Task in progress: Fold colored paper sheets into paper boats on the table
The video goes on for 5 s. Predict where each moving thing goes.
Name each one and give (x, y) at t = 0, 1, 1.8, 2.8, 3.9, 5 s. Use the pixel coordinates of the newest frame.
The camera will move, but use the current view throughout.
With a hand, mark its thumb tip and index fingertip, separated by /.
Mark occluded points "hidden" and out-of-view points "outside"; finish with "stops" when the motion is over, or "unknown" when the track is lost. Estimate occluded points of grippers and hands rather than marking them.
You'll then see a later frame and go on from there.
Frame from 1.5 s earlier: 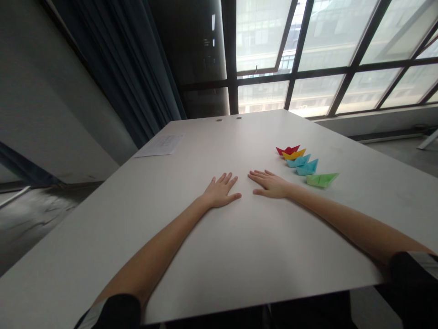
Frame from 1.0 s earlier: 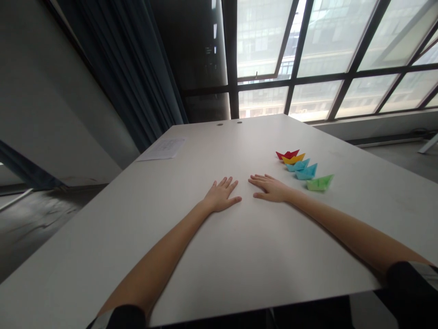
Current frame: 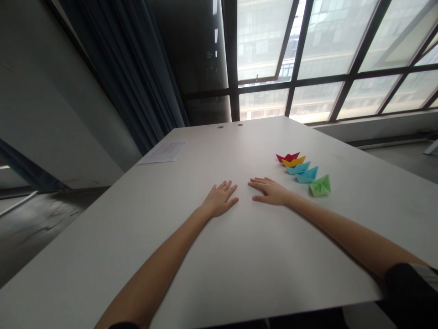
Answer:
green origami paper: (320, 186) (320, 186) (320, 186) (281, 179) (242, 196) (245, 190)
right hand: (253, 199)/(248, 184) (255, 200)/(249, 183) (282, 182)/(275, 179) (287, 177)/(281, 177) (248, 195)/(245, 194) (255, 170)/(257, 173)

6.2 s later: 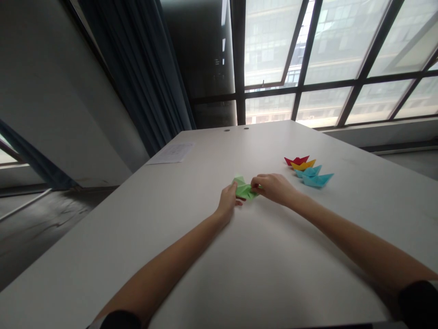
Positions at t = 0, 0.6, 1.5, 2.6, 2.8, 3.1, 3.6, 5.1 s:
green origami paper: (244, 189) (238, 181) (249, 196) (247, 191) (249, 193) (246, 193) (247, 195) (246, 188)
left hand: (238, 181)/(242, 188) (218, 178)/(225, 178) (236, 177)/(242, 184) (230, 176)/(227, 175) (226, 177)/(219, 175) (230, 178)/(220, 175) (235, 196)/(238, 192) (248, 203)/(237, 195)
right hand: (254, 188)/(254, 190) (256, 192)/(254, 190) (252, 189)/(249, 189) (258, 176)/(259, 175) (260, 176)/(260, 171) (258, 172)/(256, 180) (251, 190)/(261, 192) (296, 173)/(294, 174)

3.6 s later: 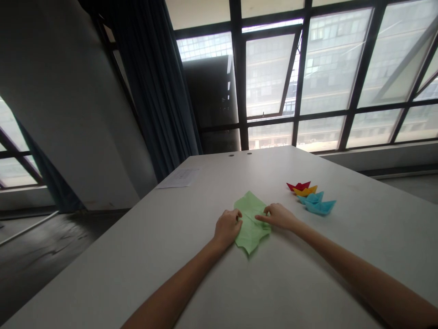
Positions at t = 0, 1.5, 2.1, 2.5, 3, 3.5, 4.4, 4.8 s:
blue origami paper: (320, 207) (320, 207) (323, 209) (288, 199) (259, 216) (253, 217) (238, 207) (240, 208)
left hand: (240, 222)/(243, 219) (252, 230)/(242, 221) (242, 247)/(243, 222) (243, 218)/(242, 211) (257, 211)/(253, 213) (248, 213)/(249, 214) (231, 207)/(233, 207) (233, 204)/(232, 206)
right hand: (255, 216)/(266, 219) (297, 199)/(296, 200) (326, 209)/(318, 207) (292, 199)/(288, 199) (265, 213)/(260, 214) (263, 217)/(258, 212) (254, 222)/(253, 223) (253, 214)/(253, 212)

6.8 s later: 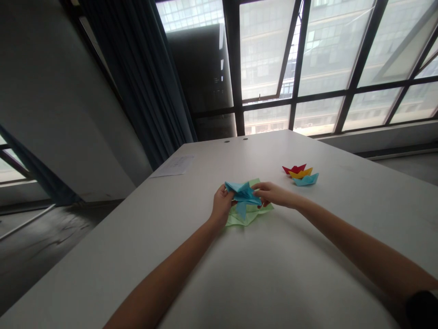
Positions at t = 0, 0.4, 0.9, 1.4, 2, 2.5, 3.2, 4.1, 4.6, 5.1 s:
left hand: (239, 188)/(236, 188) (235, 191)/(231, 188) (231, 187)/(230, 189) (233, 185)/(231, 188) (233, 187)/(232, 190) (234, 190)/(235, 194) (220, 186)/(222, 183) (221, 189)/(221, 185) stops
right hand: (252, 195)/(249, 196) (251, 202)/(250, 200) (253, 212)/(245, 195) (247, 197)/(247, 197) (259, 198)/(252, 197) (262, 192)/(256, 188) (267, 186)/(258, 183) (261, 182)/(257, 179) (257, 183)/(256, 181) (257, 185)/(256, 185)

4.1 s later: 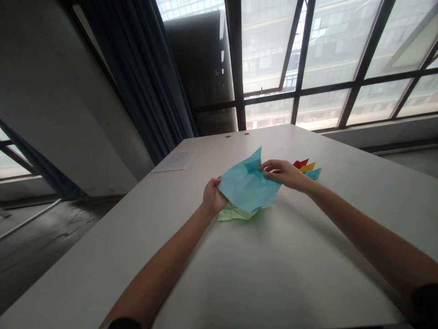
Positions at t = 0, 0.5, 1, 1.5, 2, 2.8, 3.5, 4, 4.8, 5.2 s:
blue origami paper: (249, 185) (250, 186) (251, 189) (244, 178) (243, 181) (242, 196) (246, 199) (248, 196) (248, 202) (248, 202)
blue origami paper: (313, 174) (313, 174) (313, 174) (313, 174) (313, 174) (313, 174) (313, 174) (313, 174) (306, 176) (296, 177)
left hand: (223, 182)/(223, 178) (223, 182)/(226, 178) (223, 183)/(226, 179) (213, 180)/(214, 177) (214, 178)/(213, 179) (223, 203)/(230, 192) (220, 208)/(231, 199) (244, 204)/(245, 200) unknown
right hand: (264, 175)/(260, 172) (260, 175)/(259, 174) (260, 178)/(259, 178) (275, 160)/(275, 164) (273, 161)/(268, 166) (263, 188)/(260, 173) (263, 200)/(258, 192) (263, 201)/(259, 191) (313, 176)/(310, 171) unknown

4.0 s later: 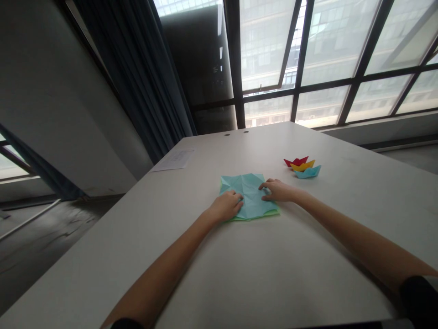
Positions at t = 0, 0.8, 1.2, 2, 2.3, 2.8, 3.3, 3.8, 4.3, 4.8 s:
blue origami paper: (308, 172) (306, 175) (297, 175) (246, 178) (248, 180) (246, 182) (240, 181) (240, 185) stops
right hand: (263, 199)/(259, 190) (312, 174)/(310, 169) unknown

